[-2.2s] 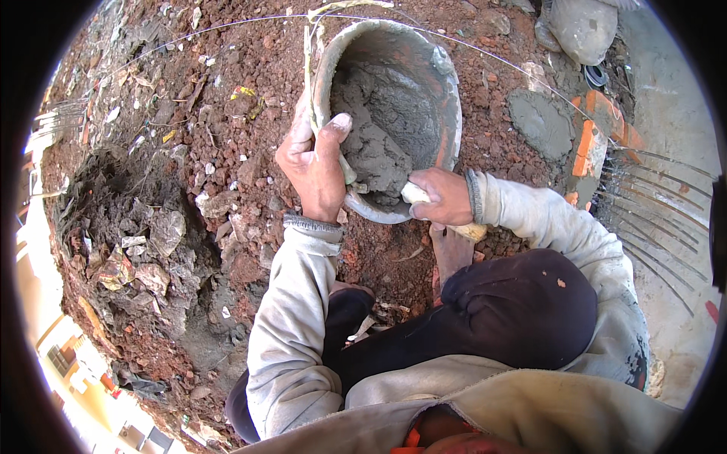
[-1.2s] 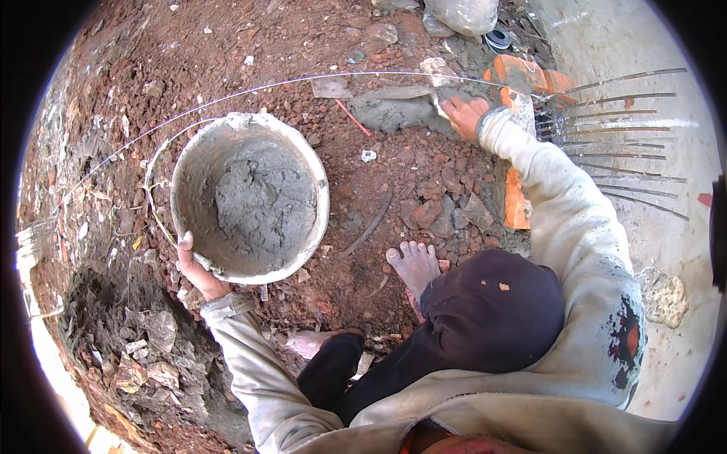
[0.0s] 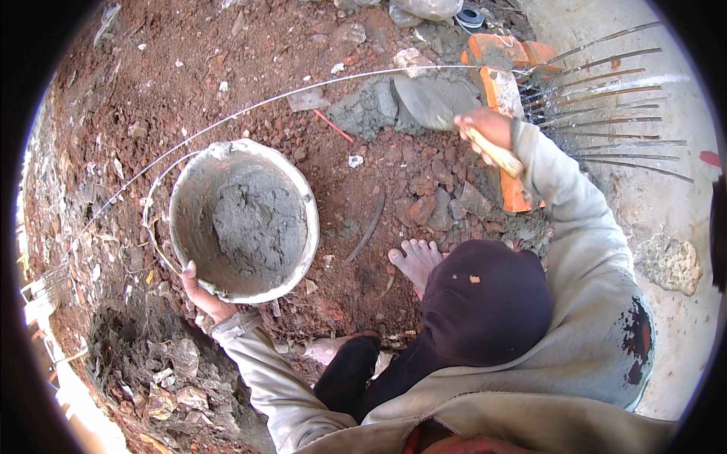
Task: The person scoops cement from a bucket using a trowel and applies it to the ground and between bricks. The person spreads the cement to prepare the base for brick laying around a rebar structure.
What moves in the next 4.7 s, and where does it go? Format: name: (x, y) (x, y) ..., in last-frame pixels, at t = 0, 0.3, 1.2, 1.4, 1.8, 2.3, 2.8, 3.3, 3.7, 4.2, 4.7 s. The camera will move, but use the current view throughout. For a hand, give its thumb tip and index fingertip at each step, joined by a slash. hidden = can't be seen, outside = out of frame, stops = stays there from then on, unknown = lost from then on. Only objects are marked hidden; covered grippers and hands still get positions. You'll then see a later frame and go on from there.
cement-stained bucket with handle: (244, 222) (246, 221) (247, 219) (254, 207) (256, 207) (274, 195) (299, 202) (288, 205) (273, 211) (293, 198) (283, 208)
metal trowel with pale wooden handle: (450, 120) (431, 133) (453, 127) (414, 138) (467, 160) (422, 183) (347, 144) (342, 245) (306, 195) (342, 214) (351, 209)
left hand: (189, 265)/(194, 245) (190, 266)/(195, 245) (193, 261)/(198, 242) (195, 246)/(201, 222) (194, 243)/(201, 220) (214, 229)/(214, 212) (274, 227)/(258, 206) (249, 231)/(232, 206) (235, 237)/(223, 217) (257, 220)/(236, 192) (257, 237)/(239, 212)
right hand: (453, 124)/(460, 142) (442, 138)/(454, 149) (459, 141)/(468, 145) (420, 142)/(421, 158) (472, 162)/(475, 173) (449, 205)/(450, 194) (384, 183)/(381, 166) (366, 261)/(365, 248) (353, 196)/(339, 180) (374, 234)/(379, 218) (380, 237)/(381, 230)

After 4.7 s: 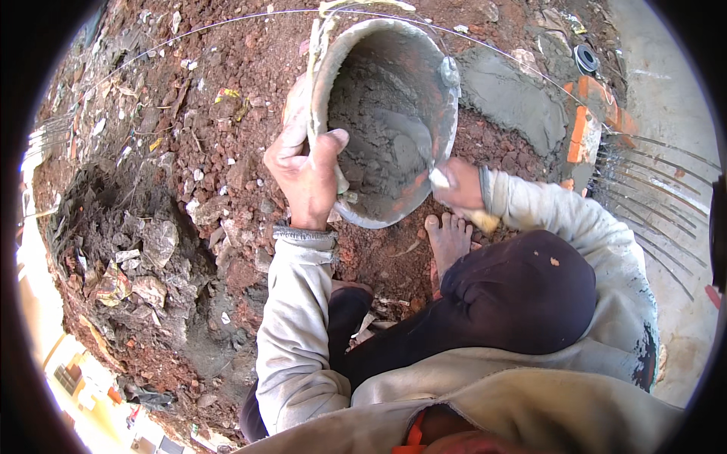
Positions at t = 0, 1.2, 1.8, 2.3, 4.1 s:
cement-stained bucket with handle: (382, 123) (384, 117) (363, 126) (397, 129) (296, 141)
metal trowel with pale wooden handle: (418, 162) (417, 154) (391, 160) (436, 134) (506, 97)
left hand: (336, 138)/(325, 102) (326, 133)/(318, 110) (307, 154)/(289, 123) (353, 160)/(327, 122) (227, 188)/(229, 164)
right hand: (436, 202)/(436, 196) (438, 185)/(438, 177) (430, 190)/(427, 172) (467, 170)/(466, 154) (523, 145)/(521, 120)

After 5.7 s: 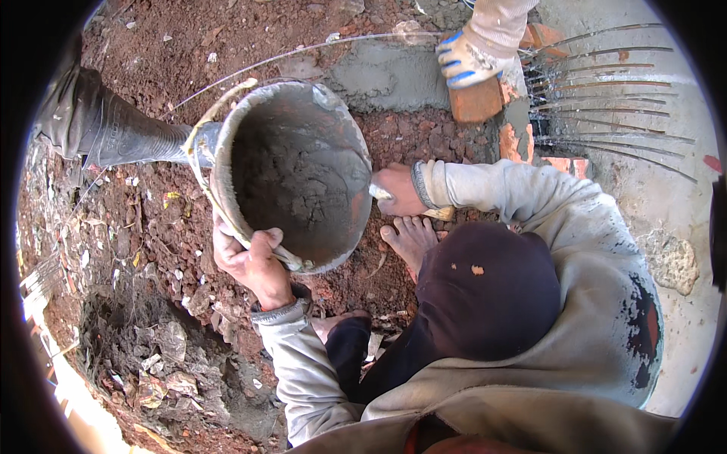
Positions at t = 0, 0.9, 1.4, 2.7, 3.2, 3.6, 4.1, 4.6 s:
cement-stained bucket with handle: (292, 177) (295, 176) (280, 186) (273, 185) (266, 182) (283, 180) (275, 176) (274, 174)
metal trowel with pale wooden handle: (358, 182) (348, 148) (344, 222) (320, 231) (321, 186) (349, 150) (323, 228) (306, 179)
left hand: (266, 235)/(249, 217) (267, 233)/(243, 204) (254, 233)/(237, 213) (241, 238)/(210, 203) (244, 241)/(210, 205) (262, 231)/(244, 206) (237, 231)/(213, 192) (240, 220)/(214, 178)
right hand: (381, 206)/(378, 195) (384, 180)/(378, 163) (374, 245)/(375, 233) (355, 252)/(348, 238) (377, 205)/(354, 183) (397, 175)/(386, 157) (354, 250)/(352, 241) (352, 201)/(342, 182)

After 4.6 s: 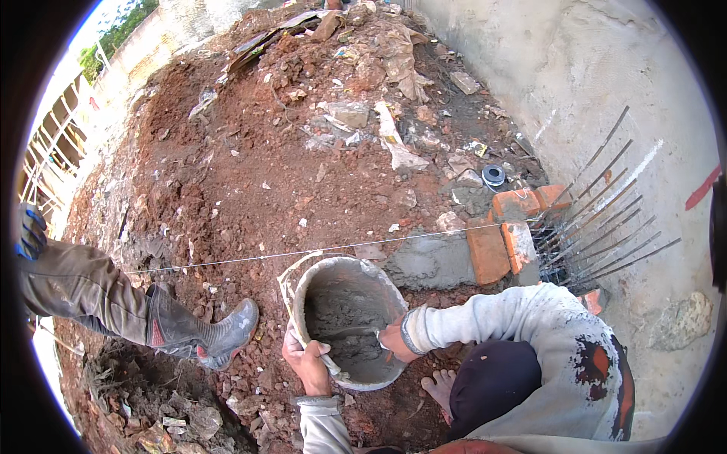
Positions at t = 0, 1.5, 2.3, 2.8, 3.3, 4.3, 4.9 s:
cement-stained bucket with handle: (350, 322) (315, 329) (343, 325) (355, 333) (348, 337) (349, 347) (349, 352)
metal trowel with pale wooden handle: (366, 333) (343, 338) (364, 332) (396, 319) (381, 369) (381, 319) (381, 348)
orange clay brick: (487, 250) (481, 242) (429, 317) stops
left hand: (319, 346)/(305, 314) (264, 355)/(258, 337) (307, 356)/(288, 329) (339, 358)/(326, 333) (321, 368)/(304, 338) (336, 369)/(316, 337) (314, 391)/(305, 374)
right hand: (400, 351)/(393, 337) (474, 265)/(500, 237) (396, 355)/(390, 334) (416, 334)/(413, 324) (404, 385)/(402, 381) (412, 329)/(400, 322) (428, 365)/(415, 352)

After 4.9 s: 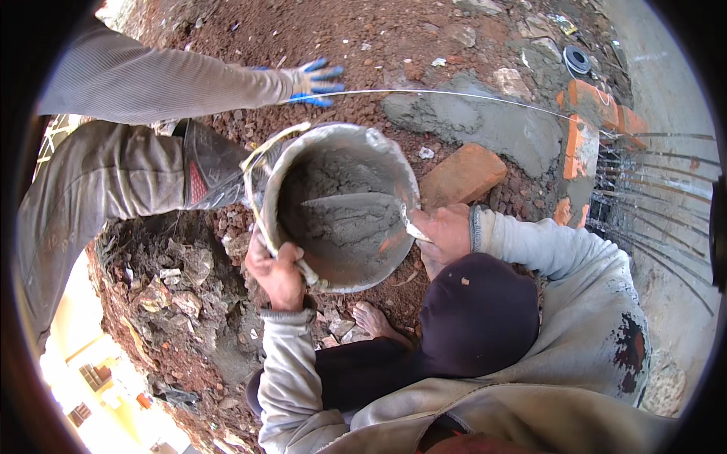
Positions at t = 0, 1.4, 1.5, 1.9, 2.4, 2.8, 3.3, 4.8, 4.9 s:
cement-stained bucket with handle: (341, 208) (297, 233) (295, 233) (292, 234) (294, 230) (292, 230) (292, 230) (314, 258) (317, 264)
metal trowel with pale wooden handle: (386, 205) (478, 222) (525, 194) (556, 173) (546, 183) (542, 193) (545, 186) (389, 209) (355, 198)
left hand: (290, 252)/(284, 229) (252, 285)/(242, 262) (251, 283)/(244, 262) (250, 284)/(244, 264) (248, 278)/(246, 258) (247, 279)/(243, 258) (248, 279)/(244, 256) (291, 295)/(277, 275) (298, 299)/(289, 283)
right hand: (432, 246)/(424, 224) (514, 267)/(503, 256) (552, 243)/(544, 231) (555, 220)/(564, 204) (543, 201)/(553, 204) (539, 200)/(540, 210) (546, 189)/(544, 200) (431, 243)/(426, 217) (391, 238)/(383, 218)

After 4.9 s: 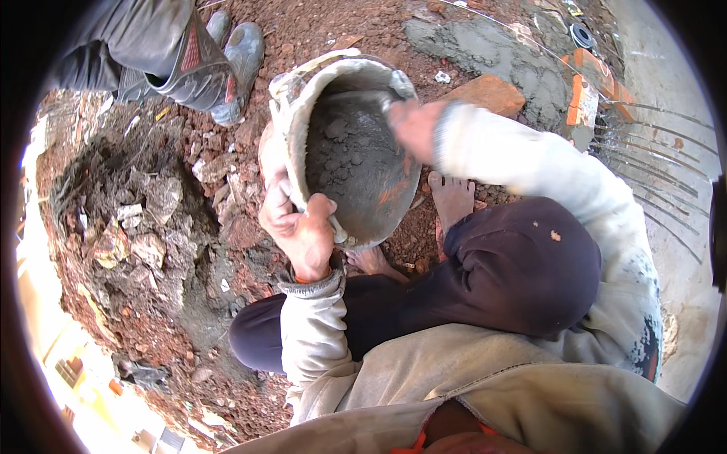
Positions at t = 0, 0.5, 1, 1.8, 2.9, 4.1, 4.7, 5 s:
cement-stained bucket with handle: (348, 153) (344, 152) (349, 152) (340, 141) (334, 142) (298, 159) (288, 151) (290, 151)
metal trowel with pale wooden handle: (377, 101) (400, 147) (410, 158) (464, 140) (565, 115) (360, 137) stops
orange clay brick: (486, 98) (486, 98) (486, 98) (486, 98) (486, 98) (484, 105) (452, 82) (423, 117)
left hand: (316, 202)/(306, 179) (320, 185)/(298, 141) (337, 181)/(329, 171) (291, 195)/(264, 157) (274, 194)/(251, 158) (241, 212)/(231, 194) (228, 205)/(224, 198) (232, 203)/(226, 195)
right hand: (421, 141)/(413, 120) (422, 155)/(438, 143) (441, 175)/(439, 161) (502, 185)/(498, 177) (566, 124)/(569, 128) (472, 126)/(457, 99) (464, 102)/(452, 63) (426, 113)/(416, 80)

